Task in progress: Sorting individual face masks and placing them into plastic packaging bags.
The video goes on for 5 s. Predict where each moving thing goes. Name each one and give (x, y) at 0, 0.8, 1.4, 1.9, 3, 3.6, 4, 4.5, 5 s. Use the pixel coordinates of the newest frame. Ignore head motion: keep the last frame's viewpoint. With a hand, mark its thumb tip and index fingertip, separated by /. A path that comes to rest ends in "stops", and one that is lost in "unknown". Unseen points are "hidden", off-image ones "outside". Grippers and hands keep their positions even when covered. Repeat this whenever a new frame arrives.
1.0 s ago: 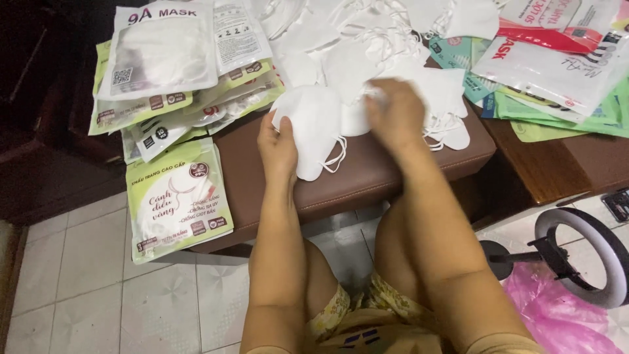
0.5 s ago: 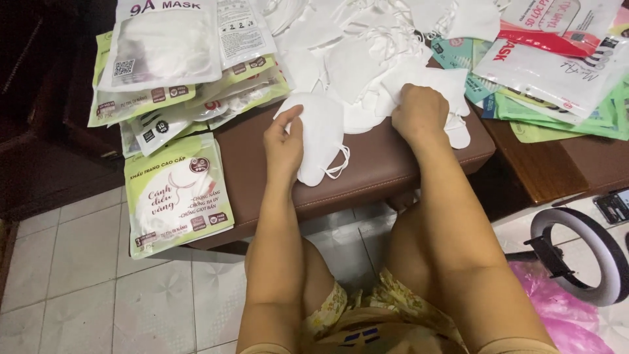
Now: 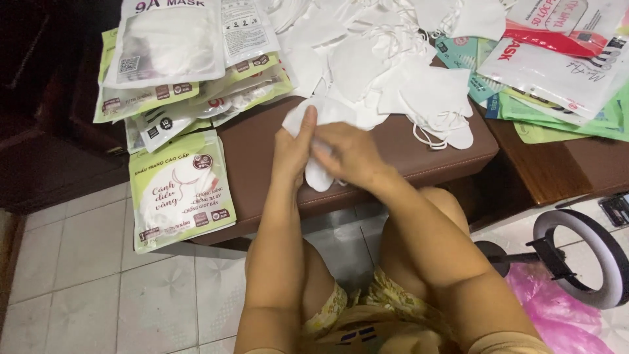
stack of white face masks: (316, 143) (301, 146) (313, 142) (330, 147) (313, 130) (307, 137) (309, 137) (315, 142) (316, 136)
white face mask: (405, 88) (405, 88) (401, 86) (330, 117) hidden hidden hidden hidden hidden
white face mask: hidden hidden hidden (349, 63) (340, 69) (295, 111) hidden hidden hidden
white face mask: hidden hidden hidden hidden hidden (343, 85) (349, 65) (306, 110) (309, 115)
left hand: (310, 110)/(312, 114) (281, 125)/(277, 128) (297, 124)/(281, 112) (303, 104)/(310, 102) (280, 115)/(282, 107) (276, 122)/(265, 99) (278, 125)/(278, 112) (284, 108)/(281, 111) (289, 119)/(276, 106)
right hand: (319, 143)/(313, 131) (389, 121)/(389, 95) (398, 104)/(393, 100) (320, 112)/(318, 103) (349, 89)/(351, 90) (356, 100)/(346, 77) (362, 82)/(360, 80) (311, 127)/(307, 121) (356, 98)/(356, 79)

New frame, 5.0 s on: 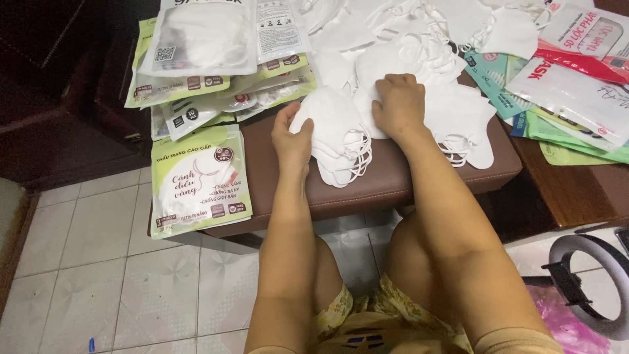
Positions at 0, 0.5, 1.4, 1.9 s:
stack of white face masks: (334, 138) (334, 132) (320, 136) (307, 123)
white face mask: (379, 67) (374, 70) (313, 116) hidden
left hand: (310, 119)/(298, 105) (306, 111)/(307, 110) (291, 114)/(281, 99) (289, 116)/(286, 103)
right hand: (377, 104)/(378, 85) (376, 90)/(378, 82) (367, 121)/(365, 111) (384, 91)/(383, 71)

